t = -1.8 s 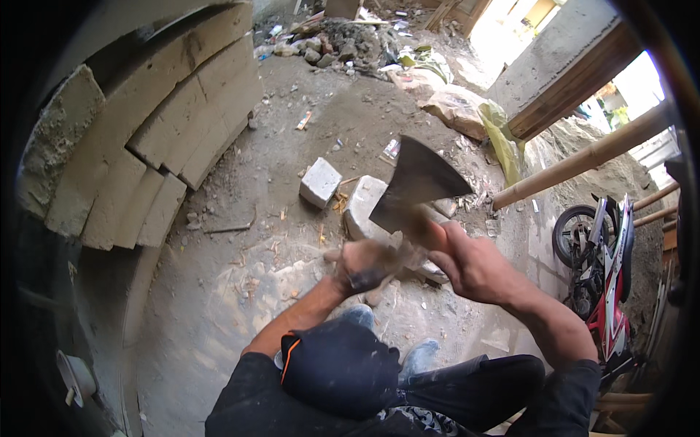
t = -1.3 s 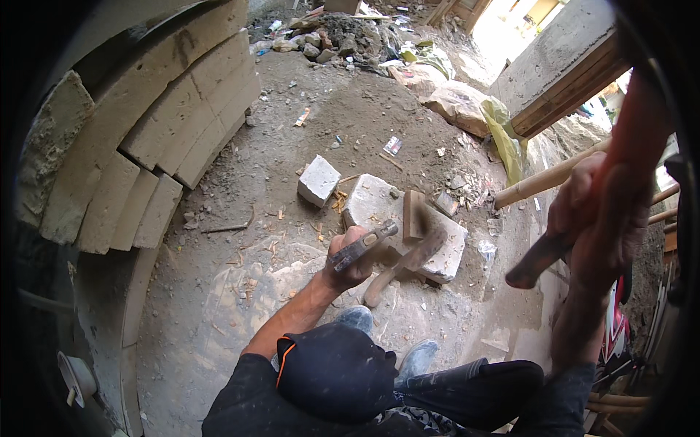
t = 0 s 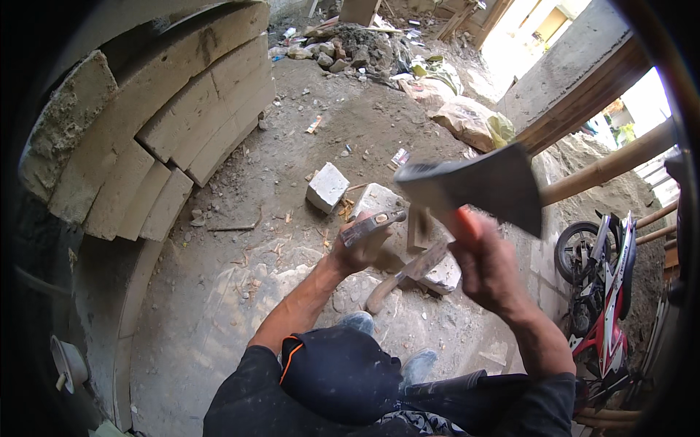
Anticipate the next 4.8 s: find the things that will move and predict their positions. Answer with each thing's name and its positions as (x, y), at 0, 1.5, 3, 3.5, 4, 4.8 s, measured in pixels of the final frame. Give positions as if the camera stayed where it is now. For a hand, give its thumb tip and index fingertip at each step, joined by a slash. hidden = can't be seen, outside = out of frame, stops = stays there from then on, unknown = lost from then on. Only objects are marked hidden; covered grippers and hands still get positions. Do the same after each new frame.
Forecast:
hatchet with orange and black handle: (468, 224) (449, 324) (321, 320) stops
claw hammer with wooden handle: (364, 232) (358, 254) (351, 232) (356, 261) (378, 236) (402, 232)
machete with wooden grip: (413, 269) (413, 269) (413, 269) (415, 266) (417, 246) (400, 236)
left hand: (388, 234)/(388, 225) (357, 209)/(362, 200) (365, 210)/(375, 203) (364, 259)/(369, 239) (379, 248)/(382, 242) (401, 223)/(390, 228)
right hand: (455, 251)/(459, 214) (450, 337)/(456, 329) (353, 290)/(363, 290) (386, 278)/(395, 281) (400, 272)/(407, 266) (377, 276)/(383, 277)

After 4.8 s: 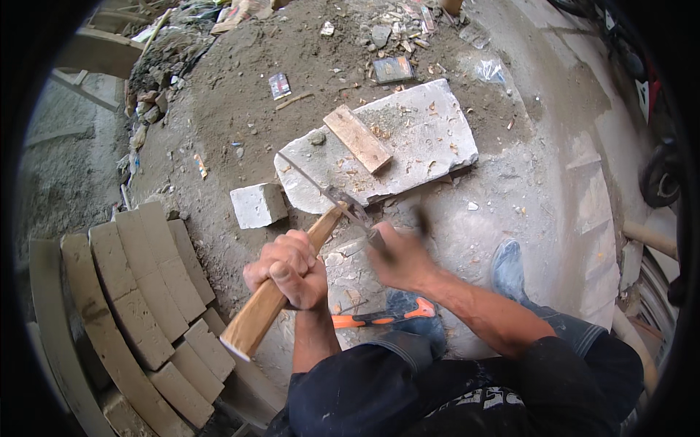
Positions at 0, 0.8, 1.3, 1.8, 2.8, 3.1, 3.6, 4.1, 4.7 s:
claw hammer with wooden handle: (297, 260) (303, 257) (309, 256) (307, 258) (311, 257) stops
machete with wooden grip: (337, 202) (334, 204) (341, 206) (323, 197) (323, 193) (324, 187) (330, 191) (331, 183) (328, 178)
left hand: (276, 272)/(284, 271) (286, 285)/(289, 287) (297, 294)/(294, 288) (309, 288)/(303, 285) (320, 298)/(310, 287) (321, 297)/(311, 286) (321, 301)/(308, 288) (322, 303)/(310, 290) (323, 308)/(305, 291)
right hand: (369, 251)/(378, 237) (377, 249)/(380, 235) (379, 241)/(381, 225) (382, 236)/(382, 217) (383, 234)/(381, 218) (384, 230)/(382, 216) stops

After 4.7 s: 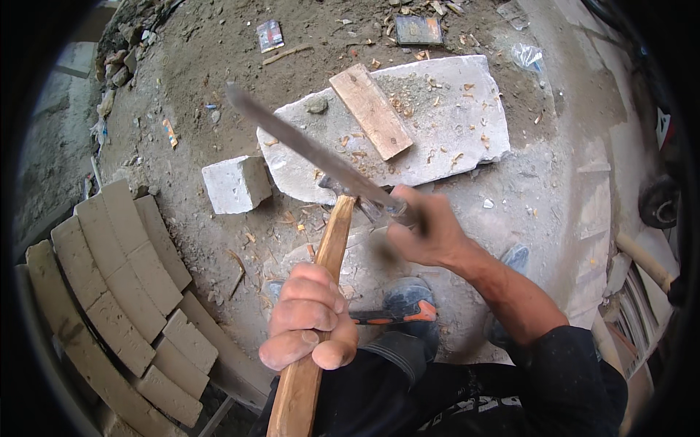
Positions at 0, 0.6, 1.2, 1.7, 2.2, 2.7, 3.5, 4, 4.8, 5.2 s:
claw hammer with wooden handle: (319, 293) (317, 295) (316, 296) (318, 296) (323, 294) (327, 302) (330, 291) (327, 289) (337, 314) (327, 309)
machete with wooden grip: (328, 162) (326, 180) (334, 177) (334, 172) (338, 170) (330, 209) (334, 210) (331, 201) (327, 198) (347, 184)
left hand: (337, 373)/(307, 340) (335, 376)/(313, 340) (337, 373)/(312, 338) (338, 372)/(313, 338) (344, 378)/(313, 338) (372, 361)/(340, 338) (356, 361)/(338, 337) (343, 358)/(328, 332) (375, 361)/(345, 332) (365, 318)/(342, 295)
right hand: (392, 227)/(390, 209) (391, 232)/(390, 213) (393, 228)/(393, 210) (394, 227)/(394, 207) (390, 235)/(392, 213) (407, 236)/(407, 215) (404, 237)/(408, 220) (395, 235)/(397, 217) (398, 225)/(401, 209) (398, 219)/(404, 202)

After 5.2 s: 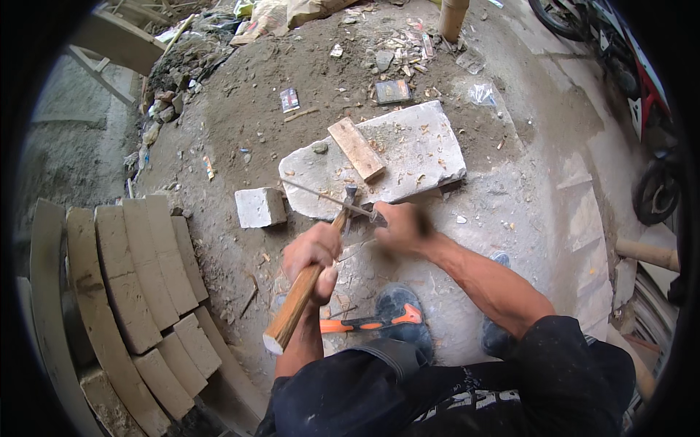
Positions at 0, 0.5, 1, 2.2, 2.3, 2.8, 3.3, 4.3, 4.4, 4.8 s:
claw hammer with wooden handle: (315, 264) (280, 195) (283, 224) (357, 231) (377, 222) (335, 226) (341, 222) (343, 223) (344, 221) (332, 227)
machete with wooden grip: (341, 203) (389, 164) (387, 174) (411, 121) (403, 119) (381, 165) (374, 169) (362, 170) (360, 169) (329, 158)
left hand: (341, 267)/(328, 261) (331, 202)/(326, 192) (316, 233)/(321, 220) (336, 284)/(328, 269) (373, 289)/(364, 276) (367, 254)/(363, 259) (366, 247)/(370, 247) (365, 247)/(367, 240) (361, 237)/(363, 233) (322, 186)/(324, 188)
right hand: (380, 229)/(385, 217) (417, 219)/(426, 214) (400, 227)/(409, 222) (413, 126)/(408, 140) (402, 118)/(400, 136) (385, 185)/(391, 189) (380, 190)/(388, 195) (372, 201)/(382, 202) (373, 202)/(383, 202) (366, 211)/(374, 202)

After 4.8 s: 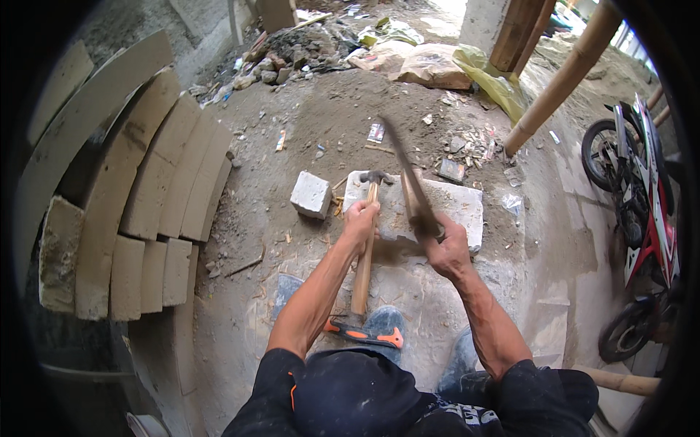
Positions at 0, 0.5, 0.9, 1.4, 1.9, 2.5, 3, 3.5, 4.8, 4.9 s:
claw hammer with wooden handle: (365, 240) (374, 274) (377, 283) (373, 288) (375, 294) (378, 298) (379, 296) (372, 289) (334, 251) (335, 251)
machete with wooden grip: (412, 184) (349, 255) (350, 241) (344, 257) (346, 265) (346, 254) (348, 255) (388, 225) (391, 206) (390, 207)
left hand: (378, 206)/(375, 209) (383, 244)/(385, 238) (384, 252)/(385, 247) (379, 256)/(379, 252) (382, 263)/(381, 258) (383, 268)/(382, 263) (384, 269)/(384, 263) (342, 244)/(360, 245) (316, 227)/(342, 210) (319, 233)/(346, 217)
right hand: (418, 230)/(424, 229) (401, 252)/(406, 243) (400, 248)/(407, 242) (396, 257)/(400, 249) (395, 253)/(400, 246) (396, 260)/(401, 251) (399, 256)/(405, 248) (403, 250)/(405, 255) stops

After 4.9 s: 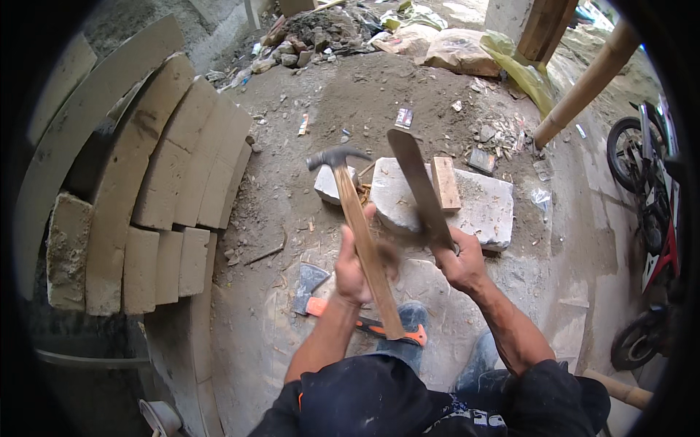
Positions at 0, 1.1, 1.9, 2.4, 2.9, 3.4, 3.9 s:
claw hammer with wooden handle: (363, 240) (381, 267) stops
machete with wooden grip: (422, 194) (378, 258) (375, 235) (374, 244) (375, 239) (373, 242) (379, 217)
left hand: (346, 220)/(375, 204) (387, 291)/(386, 269) (389, 295)/(383, 262) stops
right hand: (432, 246)/(433, 249) (413, 277)/(421, 268) (414, 260)/(416, 253) (413, 255)/(416, 247) (414, 251)/(417, 242) (414, 250)/(417, 242) (420, 230)/(422, 224)

